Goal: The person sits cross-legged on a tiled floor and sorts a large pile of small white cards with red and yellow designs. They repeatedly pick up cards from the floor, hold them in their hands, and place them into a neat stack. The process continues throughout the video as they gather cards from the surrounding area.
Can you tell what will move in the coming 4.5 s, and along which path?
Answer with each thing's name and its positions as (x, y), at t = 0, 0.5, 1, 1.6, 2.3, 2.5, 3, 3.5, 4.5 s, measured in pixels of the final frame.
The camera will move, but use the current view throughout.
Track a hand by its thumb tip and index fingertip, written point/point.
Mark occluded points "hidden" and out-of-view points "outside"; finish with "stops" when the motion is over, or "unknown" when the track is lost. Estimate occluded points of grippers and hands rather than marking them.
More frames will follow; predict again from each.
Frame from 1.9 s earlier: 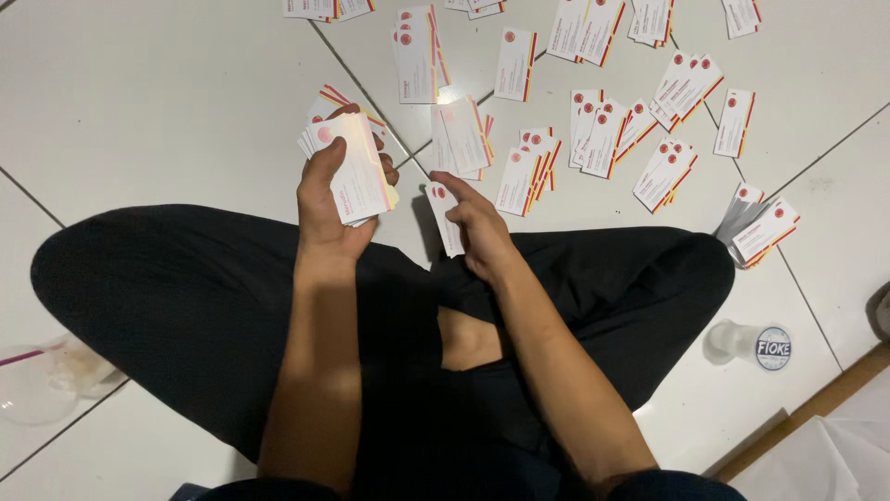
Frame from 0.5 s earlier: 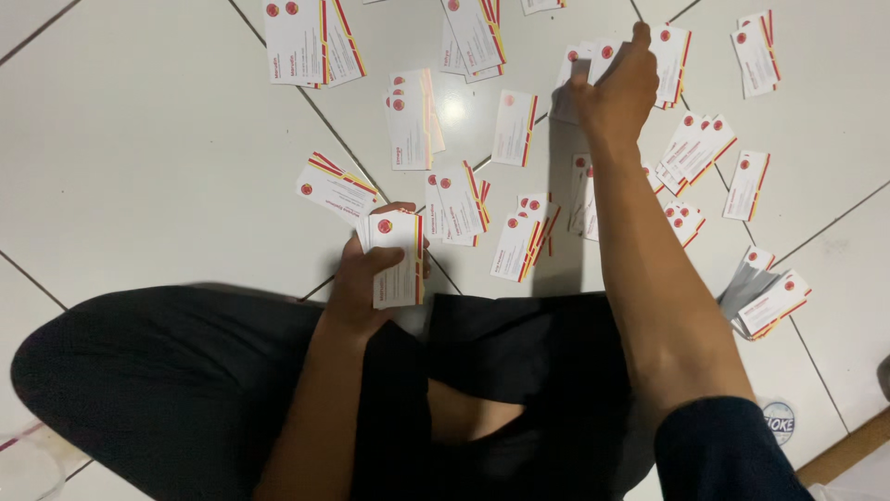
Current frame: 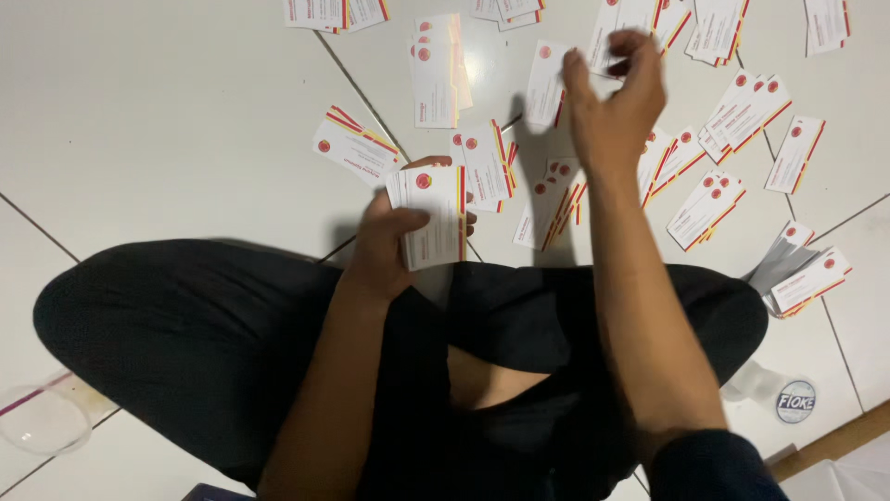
large stack of white cards: (430, 214) (446, 249) (451, 250) (444, 255) (347, 220) (342, 216) (347, 215) (386, 249) (405, 261)
small bunch of white cards: hidden (504, 249) (513, 254) (503, 275) (419, 251) (407, 254) (464, 254) (488, 255) (453, 247)
left hand: (425, 224)/(448, 165) (461, 257)/(463, 199) (463, 252)/(461, 213) (475, 250)/(464, 212) (343, 207)/(334, 173) (336, 204)/(328, 168) (341, 204)/(334, 172) (415, 260)/(413, 193) (452, 333)/(427, 172)
right hand: (577, 55)/(606, 44) (499, 232)/(505, 215) (517, 238)/(521, 213) (493, 265)/(509, 226) (435, 257)/(426, 236) (428, 263)/(404, 234) (436, 268)/(461, 226) (467, 245)/(479, 207) (476, 246)/(472, 206)

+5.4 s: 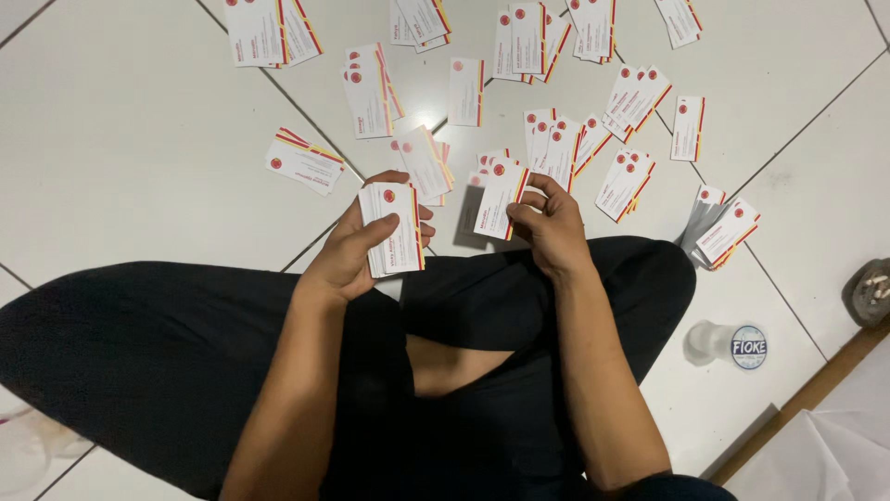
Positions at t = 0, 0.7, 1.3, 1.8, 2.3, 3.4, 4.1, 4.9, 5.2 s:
large stack of white cards: (392, 228) (387, 220) (388, 213) (242, 152) (210, 147) (196, 121) (232, 166) (295, 213) (288, 212)
small bunch of white cards: (501, 200) (555, 163) (542, 159) (535, 156) (539, 160) (256, 23) (277, 49) stops
small bunch of white cards: hidden hidden hidden hidden hidden hidden (310, 155) (376, 205) (363, 208)
left hand: (398, 219)/(403, 178) (395, 230)/(409, 196) (392, 222)/(409, 193) (253, 165)/(251, 125) (230, 149)/(208, 122) (205, 122)/(199, 101) (269, 177)/(253, 135) (323, 226)/(314, 187) (331, 209)/(318, 178)
right hand: (509, 210)/(516, 181) (560, 171)/(566, 149) (551, 169)/(558, 152) (539, 164)/(546, 147) (546, 169)/(557, 155) (271, 25)/(273, 10) (307, 161)/(319, 147) (357, 208)/(366, 186) (344, 213)/(353, 190)

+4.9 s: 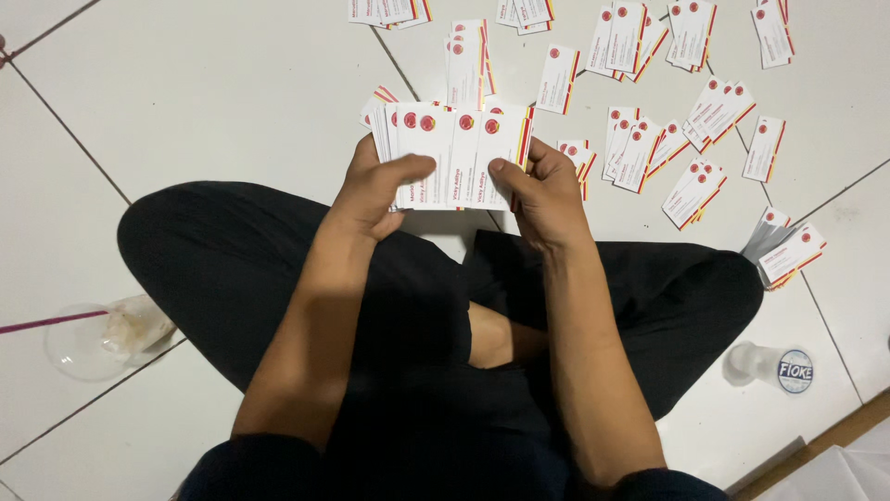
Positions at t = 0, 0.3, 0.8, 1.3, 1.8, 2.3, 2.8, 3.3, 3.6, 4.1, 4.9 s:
large stack of white cards: (413, 154) (407, 152) (400, 137) (399, 138) (468, 178) (467, 182) (470, 180) (452, 165) (450, 163) (466, 177) (471, 184)
small bunch of white cards: (494, 157) (481, 157) (458, 207) (483, 198) (486, 203) (482, 210) (484, 199) (481, 196) (486, 188) (509, 196) (700, 120)
left hand: (440, 170)/(433, 133) (452, 154)/(436, 126) (390, 96)/(429, 119) (410, 141)/(442, 105) (490, 242)/(491, 155) (490, 241)/(495, 149) (487, 246)/(488, 163) (490, 204)/(480, 168) (499, 175)/(486, 152) (491, 197)/(491, 178) (498, 186)/(494, 184)
right hand: (481, 155)/(489, 137) (468, 158)/(477, 139) (476, 215)/(467, 200) (484, 210)/(490, 150) (485, 194)/(467, 160) (473, 202)/(484, 161) (469, 219)/(480, 203) (454, 241)/(469, 216) (460, 227)/(478, 210) (491, 232)/(509, 211) (692, 151)/(706, 136)

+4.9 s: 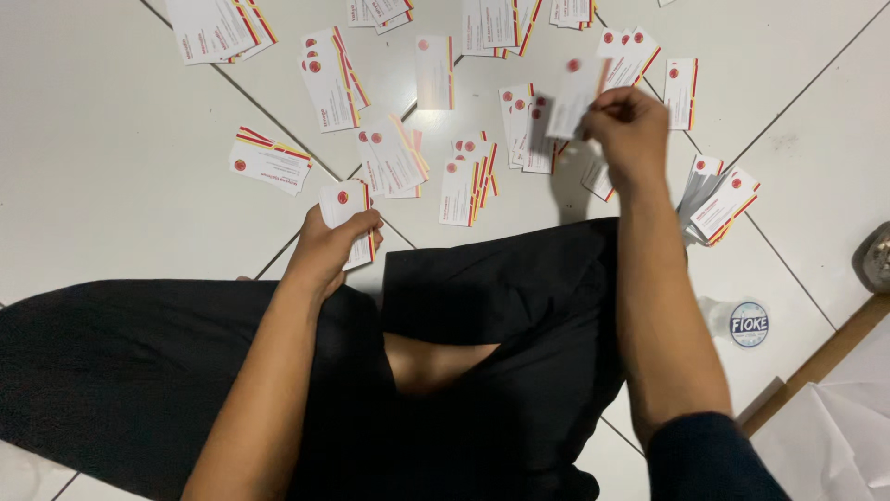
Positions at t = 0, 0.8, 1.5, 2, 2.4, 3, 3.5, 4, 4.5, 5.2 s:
large stack of white cards: (348, 223) (363, 223) (346, 230) (354, 224) (340, 215) (316, 204) (321, 205) (316, 181) (301, 179) (336, 244)
small bunch of white cards: (577, 97) (608, 63) (610, 62) (615, 60) (510, 20) (361, 73) outside outside outside hidden
left hand: (377, 217)/(374, 216) (385, 215)/(380, 196) (375, 224)/(369, 207) (377, 215)/(373, 201) (348, 210)/(360, 200) (332, 188)/(334, 188) (322, 197)/(344, 182) (313, 182)/(308, 174) (312, 204)/(300, 172) (376, 252)/(362, 207)
right hand: (586, 127)/(594, 109) (540, 132)/(539, 128) (598, 82)/(632, 86) (599, 87)/(631, 84) (536, 57)/(538, 41) (398, 98)/(395, 75) (331, 3)/outside outside (273, 89)/(292, 87) (380, 236)/(381, 221)

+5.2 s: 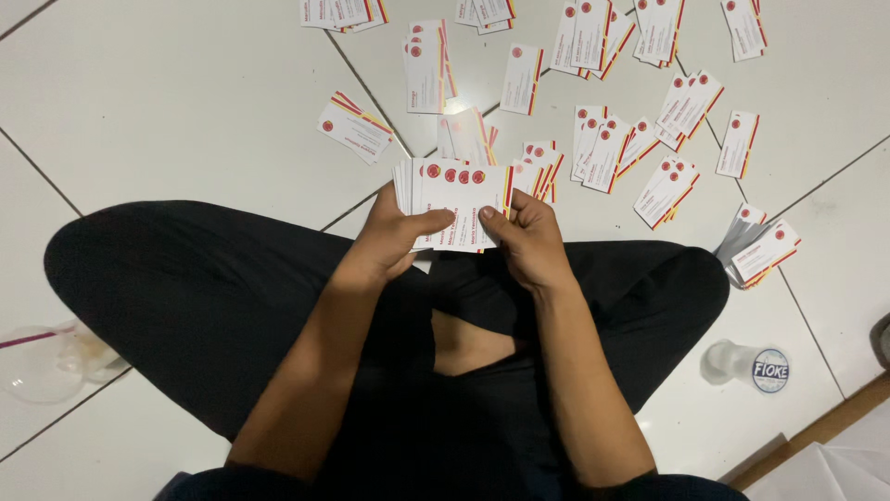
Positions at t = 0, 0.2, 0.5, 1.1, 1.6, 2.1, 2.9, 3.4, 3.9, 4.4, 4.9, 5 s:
large stack of white cards: (426, 205) (429, 205) (430, 208) (428, 205) (413, 186) (363, 157) (393, 163) (428, 174) (437, 204) (432, 205) stops
small bunch of white cards: (483, 205) (489, 206) (487, 211) (485, 214) (490, 200) (412, 221) (693, 110) stops
left hand: (463, 217)/(454, 176) (452, 215)/(453, 177) (466, 226)/(462, 182) (453, 217)/(451, 183) (428, 192)/(419, 161) (370, 161)/(358, 135) (401, 164)/(391, 137) (444, 178)/(432, 143) (468, 219)/(463, 178) (467, 225)/(462, 185) (461, 218)/(456, 184) (459, 219)/(451, 183)
right hand: (473, 203)/(473, 191) (482, 200)/(479, 190) (486, 206)/(483, 191) (486, 214)/(487, 192) (499, 202)/(503, 181) (433, 231)/(419, 218) (677, 133)/(695, 118) (501, 181)/(519, 149) (480, 208)/(491, 185) (474, 220)/(486, 192) (480, 217)/(491, 191) (472, 219)/(484, 193)

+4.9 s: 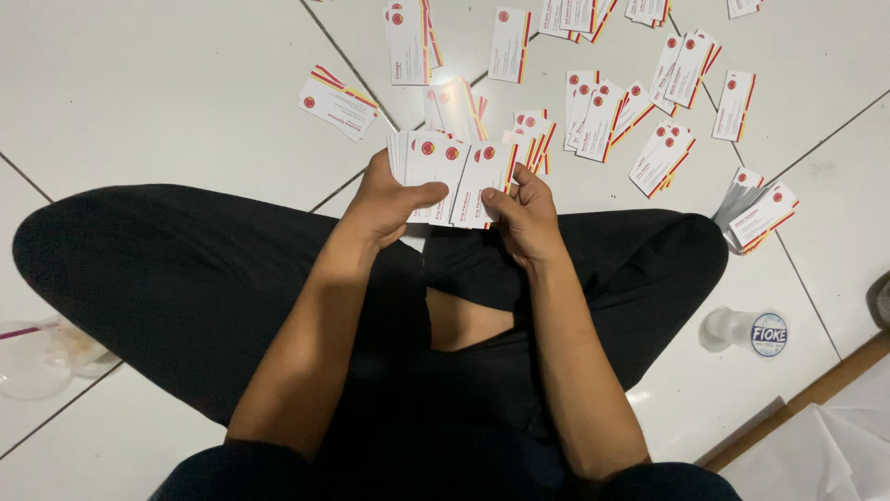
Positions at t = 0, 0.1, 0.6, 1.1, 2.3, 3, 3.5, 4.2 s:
large stack of white cards: (421, 175) (419, 175) (390, 162) (337, 144) (463, 182) (481, 182) (471, 179) (436, 160)
small bunch of white cards: (484, 184) (479, 186) (470, 171) (409, 194) (475, 198) (494, 187) (493, 187) (475, 170)
left hand: (455, 190)/(447, 155) (453, 191)/(443, 154) (436, 161)/(413, 138) (355, 140)/(346, 119) (489, 239)/(477, 147) (503, 230)/(492, 150) (501, 229)/(478, 153) (471, 162)/(461, 148)
right hand: (474, 188)/(484, 161) (466, 190)/(477, 162) (465, 173)/(472, 161) (428, 209)/(420, 184) (468, 220)/(470, 201) (485, 213)/(482, 199) (490, 209)/(485, 197) (463, 207)/(479, 187)

